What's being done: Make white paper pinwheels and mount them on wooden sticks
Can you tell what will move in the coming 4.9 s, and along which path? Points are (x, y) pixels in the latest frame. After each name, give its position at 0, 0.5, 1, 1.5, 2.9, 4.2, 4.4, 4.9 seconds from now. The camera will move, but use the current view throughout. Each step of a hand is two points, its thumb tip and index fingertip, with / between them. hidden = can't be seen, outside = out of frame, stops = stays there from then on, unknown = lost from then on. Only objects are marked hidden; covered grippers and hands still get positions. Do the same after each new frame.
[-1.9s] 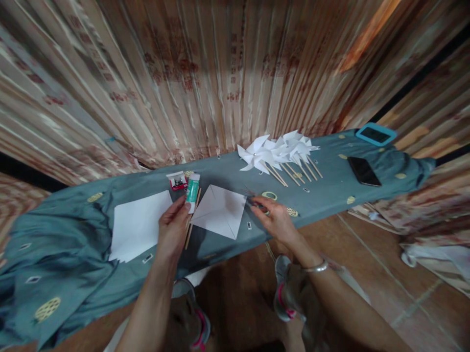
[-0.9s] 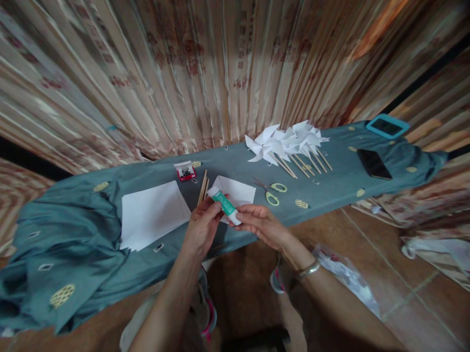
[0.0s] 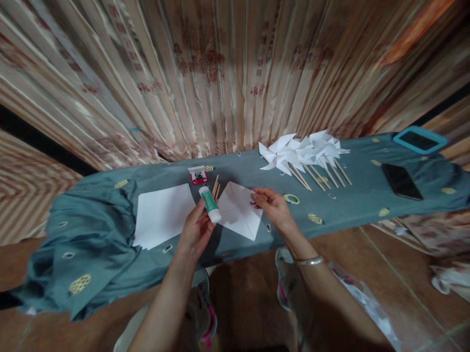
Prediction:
green and white glue stick: (210, 204) (221, 209) (263, 236) (249, 197) (242, 201) stops
white glue stick cap: (255, 199) (248, 181) (251, 185) stops
left hand: (206, 198)/(210, 197) (221, 205)/(220, 203) (244, 224)/(242, 214) (234, 224)/(242, 221) stops
right hand: (250, 196)/(249, 194) (247, 181)/(244, 172) (270, 230)/(262, 219) (255, 198)/(248, 191) (246, 201)/(240, 195) (247, 199)/(243, 201) (246, 201)/(244, 200) (241, 201)/(251, 197)

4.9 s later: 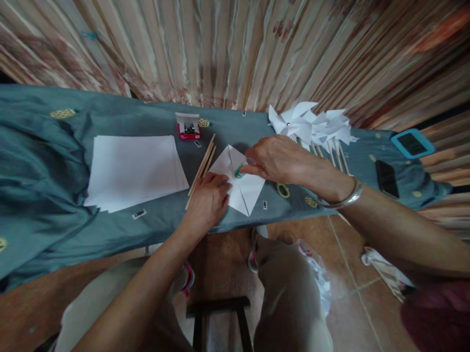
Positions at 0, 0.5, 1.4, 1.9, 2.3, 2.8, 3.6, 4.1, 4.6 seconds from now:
green and white glue stick: (240, 170) (241, 170) (240, 171) (279, 152) (238, 173) (221, 171) (221, 182) (214, 188) (202, 182)
white glue stick cap: (253, 154) (253, 154) (253, 154) (253, 154) (253, 154) (254, 147) (253, 172) (236, 181) (216, 169)
left hand: (227, 194)/(232, 192) (227, 195)/(232, 192) (227, 195)/(231, 190) (228, 192)/(233, 184) (244, 173)/(244, 167) (228, 174)/(226, 165) (228, 187)/(224, 175) (223, 192)/(224, 182) (213, 182)/(209, 169)
right hand: (241, 169)/(253, 166) (242, 170)/(248, 165) (242, 172)/(250, 167) (292, 143)/(288, 159) (249, 166)/(240, 186) (253, 155)/(246, 144) (252, 182)/(251, 168) (236, 186)/(234, 180) (214, 169)/(215, 167)

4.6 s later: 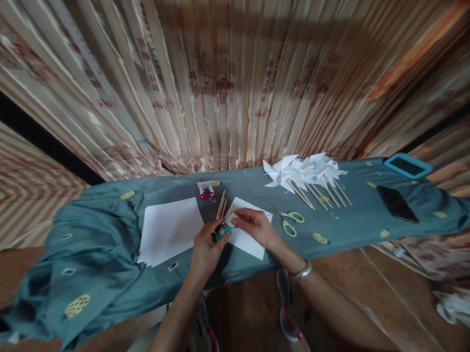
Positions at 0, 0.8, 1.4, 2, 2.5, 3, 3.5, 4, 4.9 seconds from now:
green and white glue stick: (222, 232) (209, 217) stops
white glue stick cap: (231, 221) (214, 210) stops
left hand: (230, 231)/(226, 220) (217, 220)/(211, 208) (250, 247)/(249, 238) (249, 252)/(250, 238) (248, 242)/(250, 239) (250, 243)/(251, 240) (244, 237)/(245, 230) (246, 236)/(248, 232) (246, 236)/(249, 232)
right hand: (229, 223)/(230, 219) (267, 257)/(259, 234) (267, 255)/(261, 235) (266, 252)/(260, 234) (266, 248)/(259, 233) (255, 238)/(255, 241) (255, 236)/(252, 232) (259, 241)/(249, 236) (257, 242)/(251, 236)

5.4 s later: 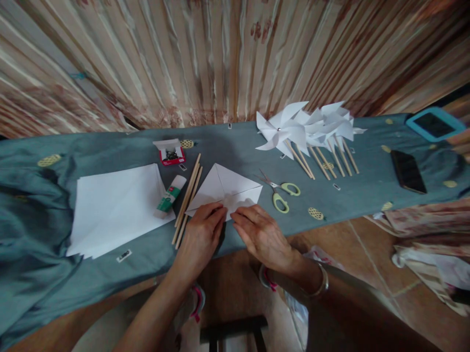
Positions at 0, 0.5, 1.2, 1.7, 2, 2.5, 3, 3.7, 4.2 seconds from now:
white paper square with diagonal cuts: (225, 196) (225, 196) (225, 195) (226, 197) (226, 196) (225, 200) (220, 209) stops
left hand: (223, 216)/(229, 211) (223, 215)/(228, 210) (223, 215)/(229, 210) (222, 217)/(227, 211) (224, 222)/(227, 206) (214, 218)/(222, 200) (229, 244)/(237, 234) (227, 243)/(232, 234) (219, 250)/(229, 242)
right hand: (236, 225)/(229, 217) (240, 217)/(228, 203) (237, 214)/(224, 201) (256, 199)/(244, 186) (263, 221)/(250, 196) (254, 199)/(249, 180) (258, 210)/(242, 201) (258, 217)/(243, 210) (250, 237)/(238, 234)

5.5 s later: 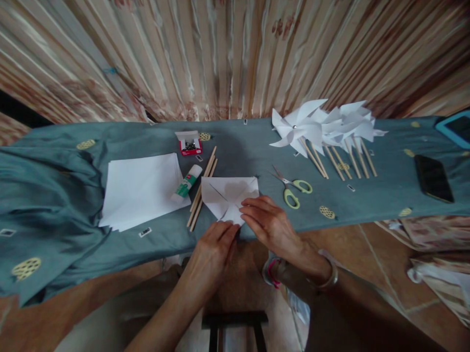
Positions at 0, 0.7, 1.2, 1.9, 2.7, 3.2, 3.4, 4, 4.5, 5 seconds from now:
white paper square with diagonal cuts: (230, 200) (227, 200) (227, 200) (226, 200) (226, 201) (225, 200) (226, 201) (230, 201) (237, 204) (249, 198)
left hand: (235, 236)/(242, 228) (232, 234)/(239, 228) (232, 234)/(238, 226) (231, 234)/(238, 226) (231, 235)/(238, 227) (231, 233)/(239, 229) (230, 233)/(238, 226) (229, 234)/(235, 220) (227, 236)/(236, 216) (220, 212)/(228, 192)
right hand: (246, 216)/(238, 215) (243, 220)/(231, 214) (244, 219)/(231, 213) (241, 219)/(230, 210) (238, 219)/(227, 210) (237, 219)/(223, 209) (242, 215)/(227, 205) (251, 187)/(254, 165) (250, 188)/(246, 173) (278, 191)/(271, 188)

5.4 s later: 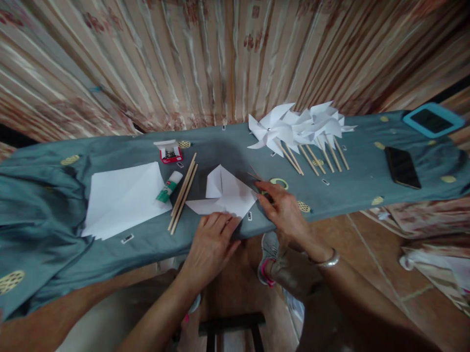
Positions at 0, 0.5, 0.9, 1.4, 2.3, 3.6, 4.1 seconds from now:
white paper square with diagonal cuts: (224, 198) (226, 203) (229, 209) (245, 214) (238, 207) (240, 203) (241, 202)
left hand: (237, 238)/(240, 220) (229, 242)/(239, 234) (236, 247)/(244, 245) (213, 220)/(222, 217) (222, 233)/(233, 221) (229, 216)/(230, 216) (231, 216)/(231, 215)
right hand: (261, 194)/(256, 184) (257, 195)/(253, 183) (247, 200)/(245, 183) (270, 188)/(264, 178) (264, 190)/(260, 178) (248, 230)/(237, 216) (245, 228)/(236, 218)

